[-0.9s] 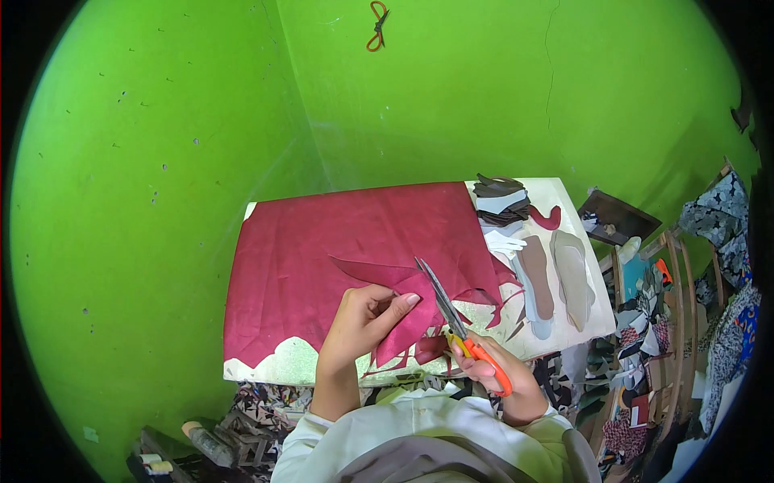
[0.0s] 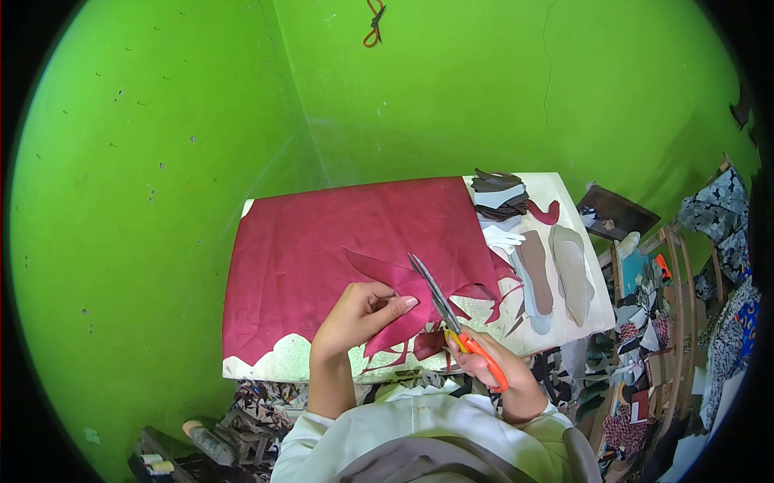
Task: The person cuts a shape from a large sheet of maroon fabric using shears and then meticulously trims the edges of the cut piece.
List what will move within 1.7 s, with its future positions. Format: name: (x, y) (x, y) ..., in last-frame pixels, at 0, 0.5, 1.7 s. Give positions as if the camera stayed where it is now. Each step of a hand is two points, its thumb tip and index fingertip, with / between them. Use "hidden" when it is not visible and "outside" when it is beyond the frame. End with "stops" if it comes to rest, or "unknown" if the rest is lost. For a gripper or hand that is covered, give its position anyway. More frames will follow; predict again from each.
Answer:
shears with orange and yellow handles: (452, 324) (431, 291) (448, 298)
curved maroon fabric piece: (408, 287) (391, 265) (526, 265)
left hand: (414, 304)/(397, 319) (393, 281)/(392, 286) (452, 272)/(451, 272)
right hand: (455, 348)/(454, 352) (426, 305)/(444, 299) (528, 268)/(524, 271)

